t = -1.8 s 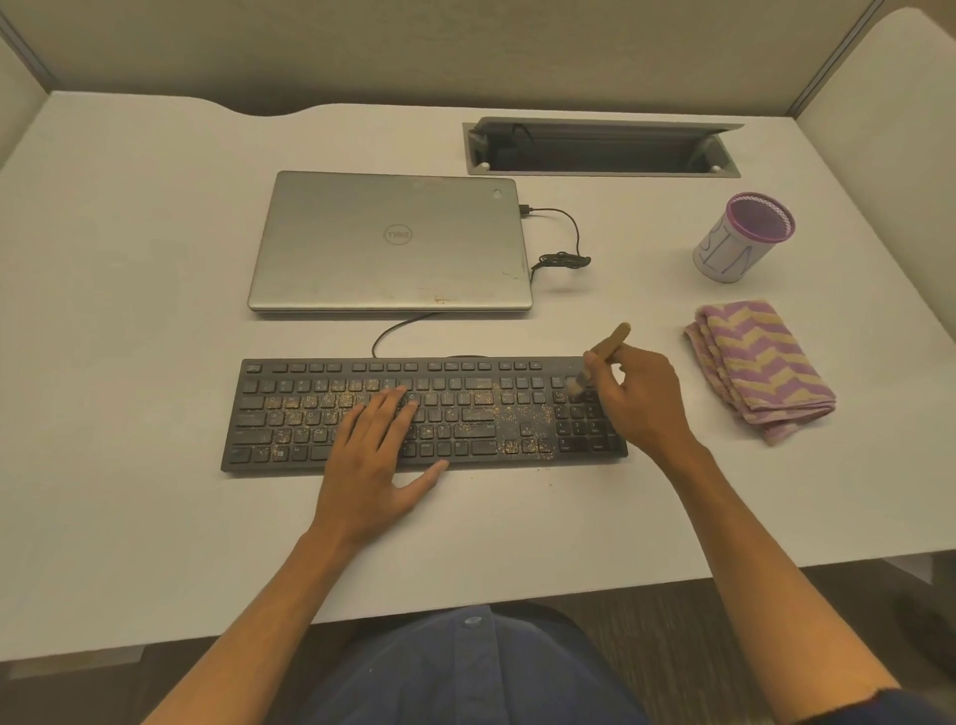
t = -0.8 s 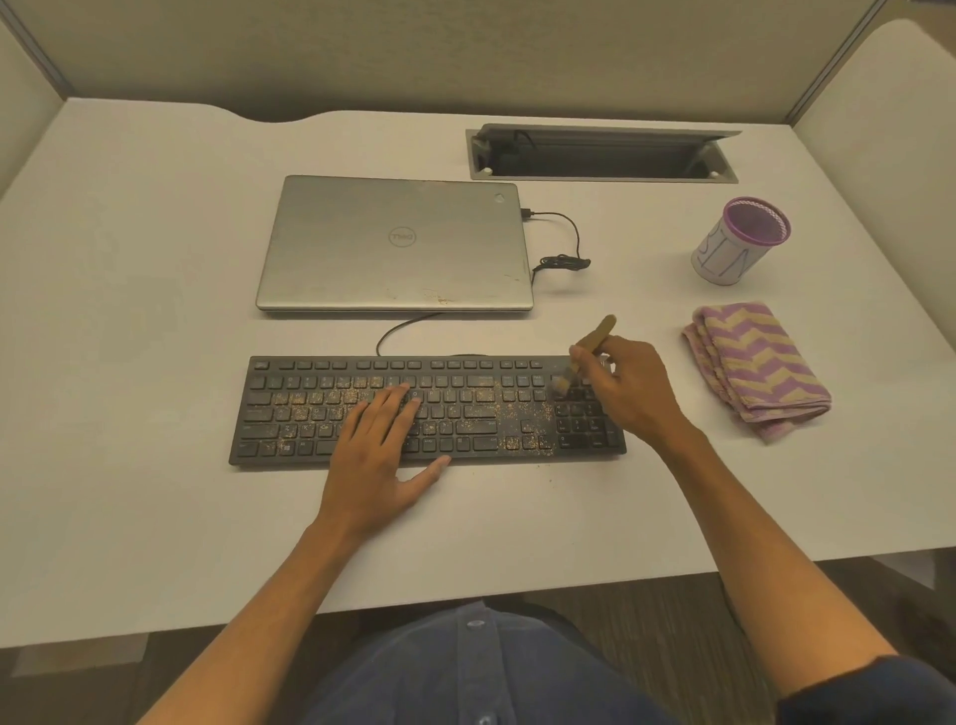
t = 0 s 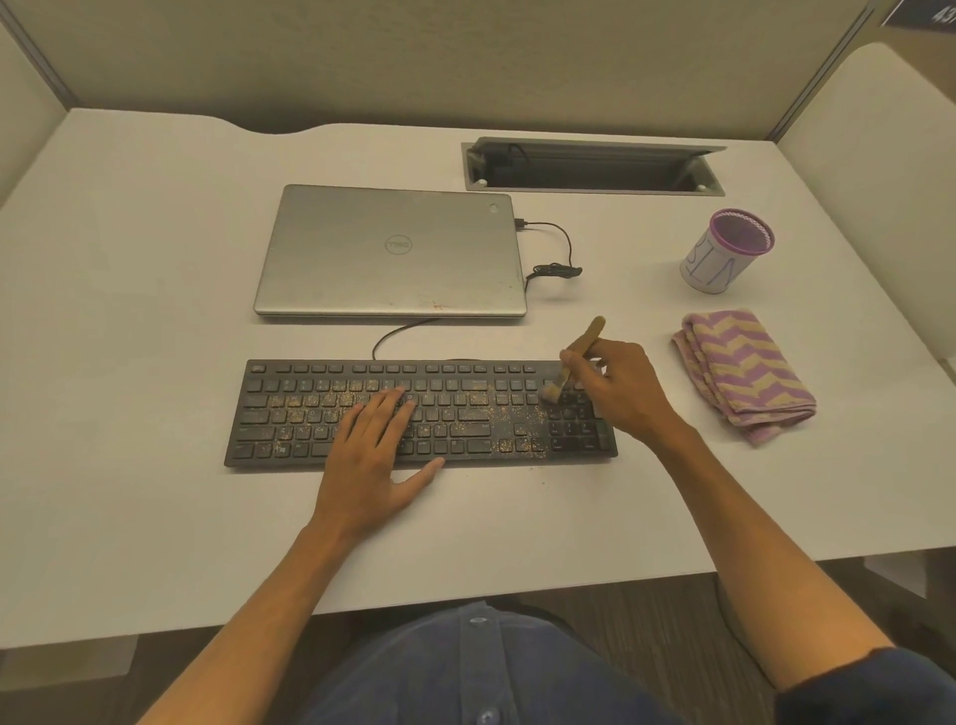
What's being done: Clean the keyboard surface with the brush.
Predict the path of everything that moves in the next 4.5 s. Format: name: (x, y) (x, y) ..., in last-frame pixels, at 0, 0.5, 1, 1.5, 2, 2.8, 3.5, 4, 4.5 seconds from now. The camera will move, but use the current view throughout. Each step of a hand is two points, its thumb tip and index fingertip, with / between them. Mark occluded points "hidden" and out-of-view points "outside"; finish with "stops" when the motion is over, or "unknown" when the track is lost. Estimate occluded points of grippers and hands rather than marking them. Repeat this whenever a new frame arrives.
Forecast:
small wooden-handled brush: (574, 357) (598, 368) (586, 380) (599, 379) (593, 383) (576, 368) (573, 380) (572, 379) (572, 397)
right hand: (568, 354)/(564, 370) (590, 360)/(585, 381) (578, 366)/(576, 382) (590, 366)/(591, 385) (585, 376)/(592, 396) (569, 359)/(571, 374) (562, 373)/(559, 392) (564, 367)/(559, 384) (567, 386)/(564, 409)

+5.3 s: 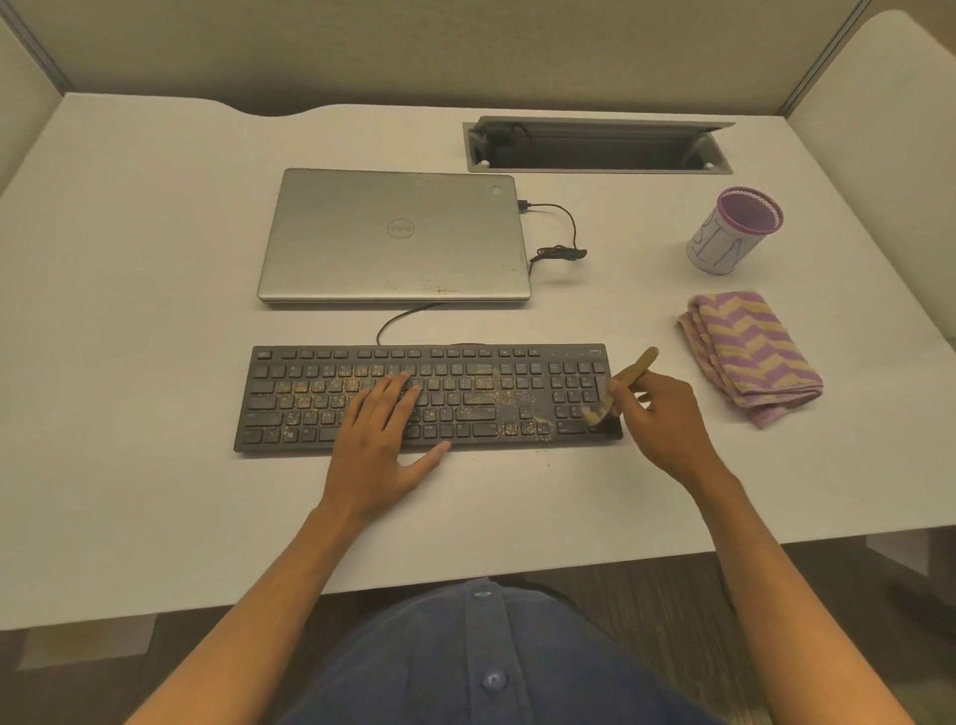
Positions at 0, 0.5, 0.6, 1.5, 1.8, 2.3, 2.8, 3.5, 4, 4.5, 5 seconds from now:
small wooden-handled brush: (621, 384) (610, 382) (602, 376) (591, 393) (596, 402) (644, 412) (627, 409) (645, 337) (651, 386) (657, 430) (611, 430)
right hand: (616, 377)/(607, 395) (605, 368)/(599, 387) (596, 365)/(592, 385) (582, 387)/(576, 402) (590, 393)/(581, 410) (638, 402)/(625, 415) (623, 399)/(618, 414) (643, 327)/(629, 350) (649, 379)/(641, 393) (655, 420)/(646, 431) (605, 426)/(600, 435)

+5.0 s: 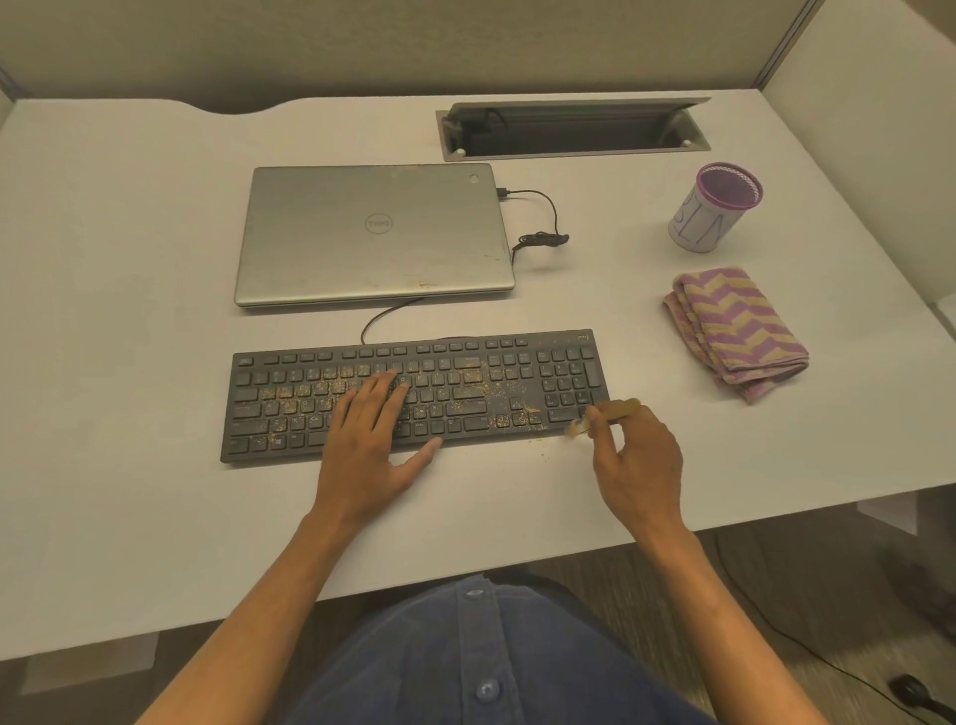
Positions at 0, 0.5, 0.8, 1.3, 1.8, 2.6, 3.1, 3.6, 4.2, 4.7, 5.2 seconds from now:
small wooden-handled brush: (603, 416) (580, 376) (580, 384) (559, 359) (556, 370) (553, 365) (542, 367) (542, 368) (551, 359) (571, 379) (551, 383)
right hand: (597, 412)/(592, 421) (572, 369)/(569, 384) (575, 372)/(566, 387) (549, 348)/(540, 365) (545, 360)/(542, 386) (540, 359)/(538, 381) (530, 362)/(534, 379) (529, 363)/(534, 379) (542, 348)/(543, 366) (563, 363)/(568, 381) (543, 370)/(545, 387)

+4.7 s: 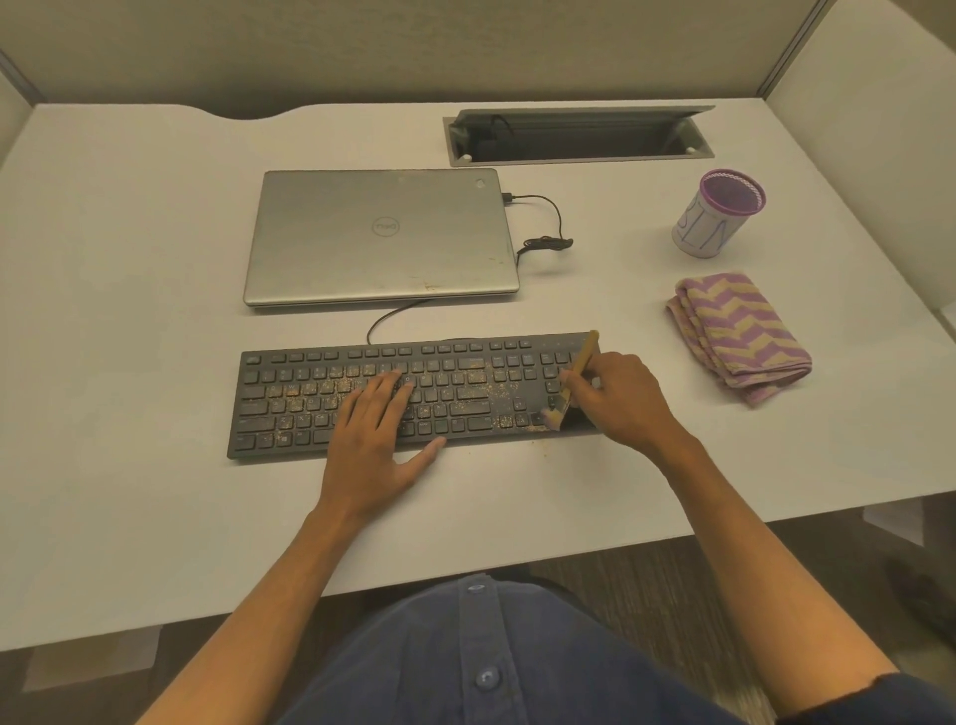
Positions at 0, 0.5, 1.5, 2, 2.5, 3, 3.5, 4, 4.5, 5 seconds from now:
small wooden-handled brush: (574, 380) (554, 384) (554, 363) (541, 381) (548, 385) (560, 385) (554, 373) (540, 367) (537, 378) (537, 381)
right hand: (565, 364)/(570, 382) (546, 371)/(548, 388) (542, 352)/(541, 368) (532, 375)/(534, 392) (539, 383)/(541, 400) (552, 383)/(553, 399) (548, 362)/(547, 380) (531, 361)/(531, 380) (529, 372)/(528, 393) (528, 377)/(526, 396)

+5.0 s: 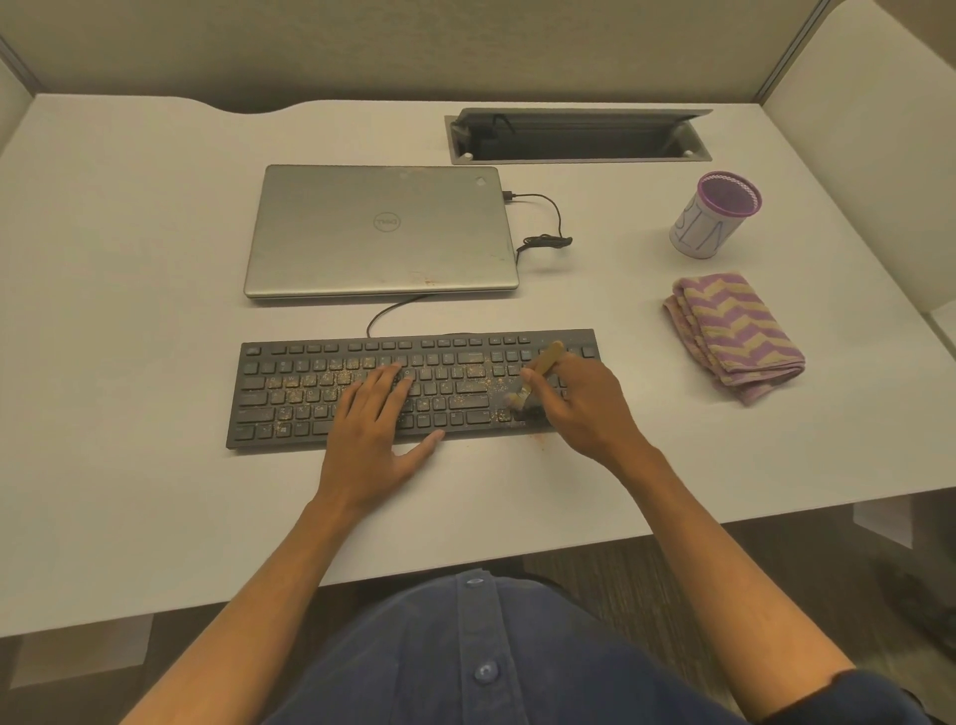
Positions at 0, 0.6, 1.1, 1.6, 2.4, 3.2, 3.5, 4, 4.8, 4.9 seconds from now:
small wooden-handled brush: (536, 375) (537, 387) (546, 397) (537, 379) (521, 383) (514, 396) (528, 395) (568, 345) (535, 336) (529, 336)
right hand: (527, 371)/(526, 390) (527, 383)/(530, 401) (539, 388)/(538, 409) (526, 375)/(528, 397) (512, 377)/(512, 396) (506, 385)/(507, 407) (517, 386)/(520, 406) (558, 339)/(551, 361) (527, 327)/(528, 349) (522, 322)/(526, 346)

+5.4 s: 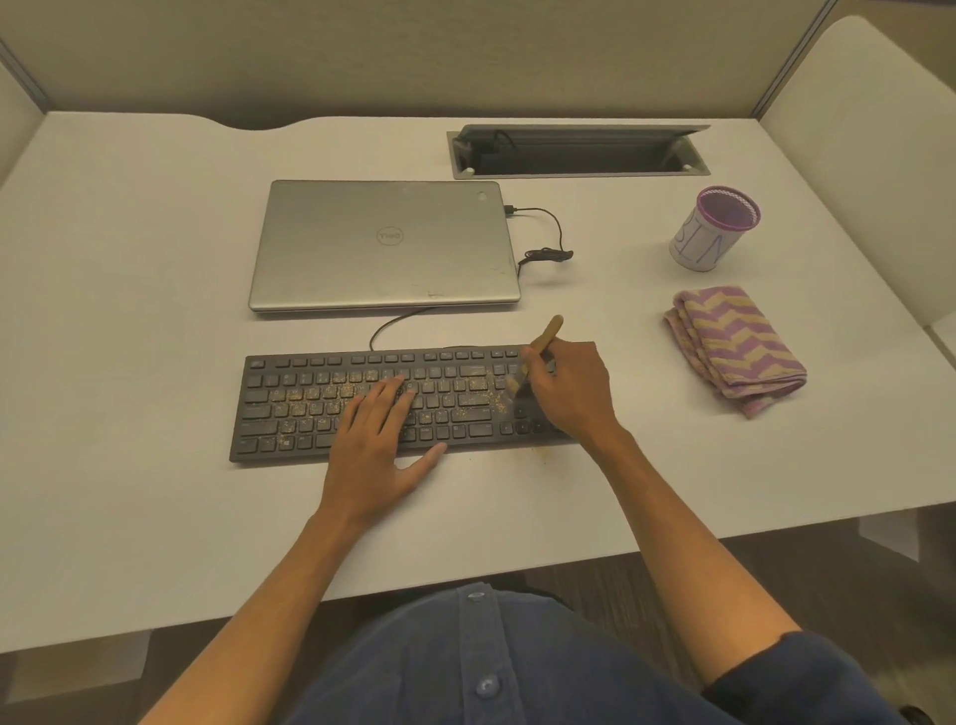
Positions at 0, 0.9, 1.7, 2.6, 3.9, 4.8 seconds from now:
small wooden-handled brush: (535, 353) (524, 377) (520, 388) (523, 344) stops
right hand: (528, 342)/(530, 365) (516, 364)/(515, 393) (513, 372)/(512, 403) (516, 334)/(515, 353) stops

